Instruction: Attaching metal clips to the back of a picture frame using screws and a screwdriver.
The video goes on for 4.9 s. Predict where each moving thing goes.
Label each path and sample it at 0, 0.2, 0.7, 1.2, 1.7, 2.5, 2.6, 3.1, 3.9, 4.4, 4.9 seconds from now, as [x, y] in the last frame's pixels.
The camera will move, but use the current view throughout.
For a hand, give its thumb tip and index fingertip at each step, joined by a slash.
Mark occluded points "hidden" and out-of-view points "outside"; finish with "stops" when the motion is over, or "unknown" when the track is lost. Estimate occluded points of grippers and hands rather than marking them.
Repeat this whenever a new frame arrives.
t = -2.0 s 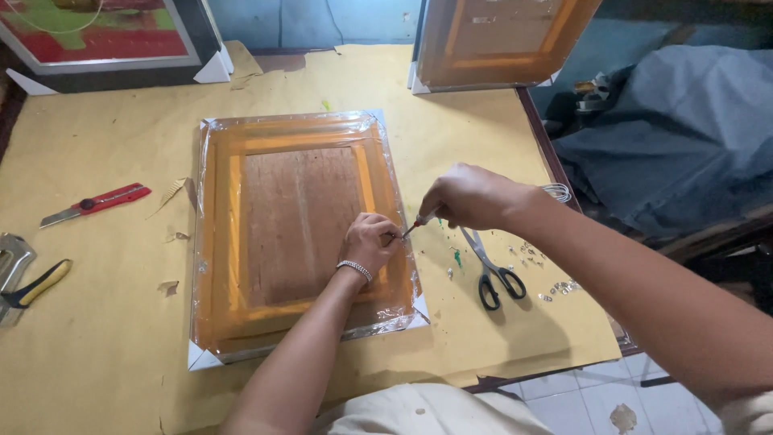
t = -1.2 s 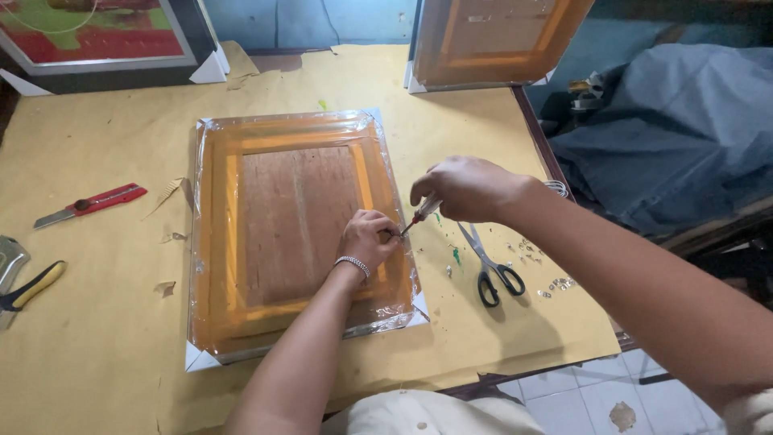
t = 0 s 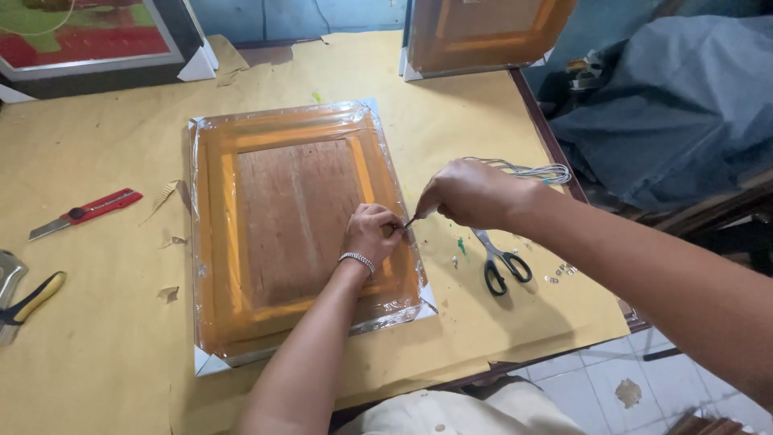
screwdriver with clear and red handle: [419, 215] [414, 211] [431, 209] [425, 212] [429, 211] [426, 208] [428, 210] [430, 213] [433, 204] [428, 200] [432, 205]
right hand: [442, 203]/[419, 213] [417, 204]/[416, 214] [430, 204]/[440, 183] [431, 195]/[439, 207] [424, 206]/[438, 188] [431, 192]/[441, 194] [429, 193]/[447, 194] [440, 203]/[429, 214] [450, 199]/[434, 190] [433, 174]/[437, 185] [438, 185]/[439, 198]

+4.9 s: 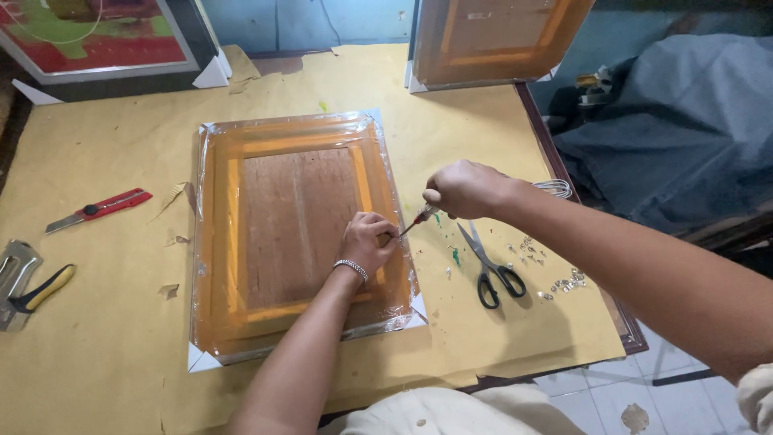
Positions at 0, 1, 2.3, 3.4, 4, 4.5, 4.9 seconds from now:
right hand: [430, 196]/[432, 209] [419, 208]/[413, 212] [437, 219]/[409, 207] [443, 215]/[419, 211] [434, 212]/[418, 216] [441, 209]/[399, 188] [421, 200]/[428, 214]

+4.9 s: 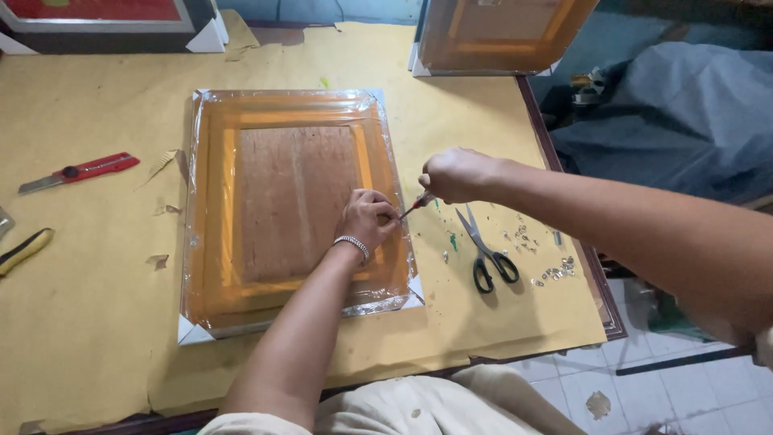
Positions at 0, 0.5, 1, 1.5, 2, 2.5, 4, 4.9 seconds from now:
right hand: [426, 180]/[431, 194] [422, 197]/[422, 198] [423, 186]/[431, 193] [423, 192]/[415, 193] [438, 193]/[422, 207] [436, 197]/[424, 201] [445, 192]/[430, 204] [424, 195]/[435, 174]

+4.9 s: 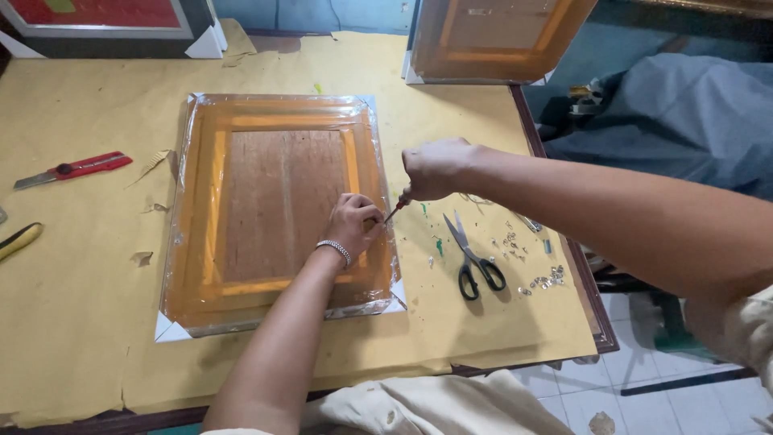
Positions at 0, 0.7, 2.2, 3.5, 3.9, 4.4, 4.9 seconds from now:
right hand: [402, 198]/[415, 178] [395, 188]/[410, 196] [427, 183]/[407, 203] [395, 200]/[390, 207] [406, 187]/[425, 202] [404, 199]/[400, 209] [409, 199]/[425, 213]

